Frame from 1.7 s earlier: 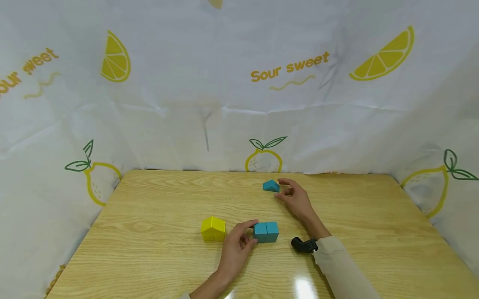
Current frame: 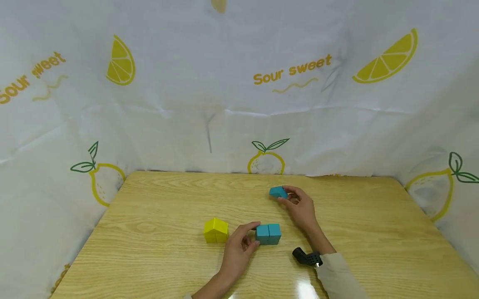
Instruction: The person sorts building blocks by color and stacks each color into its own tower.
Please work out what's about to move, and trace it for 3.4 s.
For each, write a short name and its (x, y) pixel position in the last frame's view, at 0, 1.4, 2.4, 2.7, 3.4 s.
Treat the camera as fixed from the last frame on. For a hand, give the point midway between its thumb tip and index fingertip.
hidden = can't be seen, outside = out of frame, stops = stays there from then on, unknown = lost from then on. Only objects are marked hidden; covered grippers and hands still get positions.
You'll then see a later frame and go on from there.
blue triangular block: (278, 193) (276, 218) (268, 227) stops
right hand: (287, 193) (287, 220) (279, 229) stops

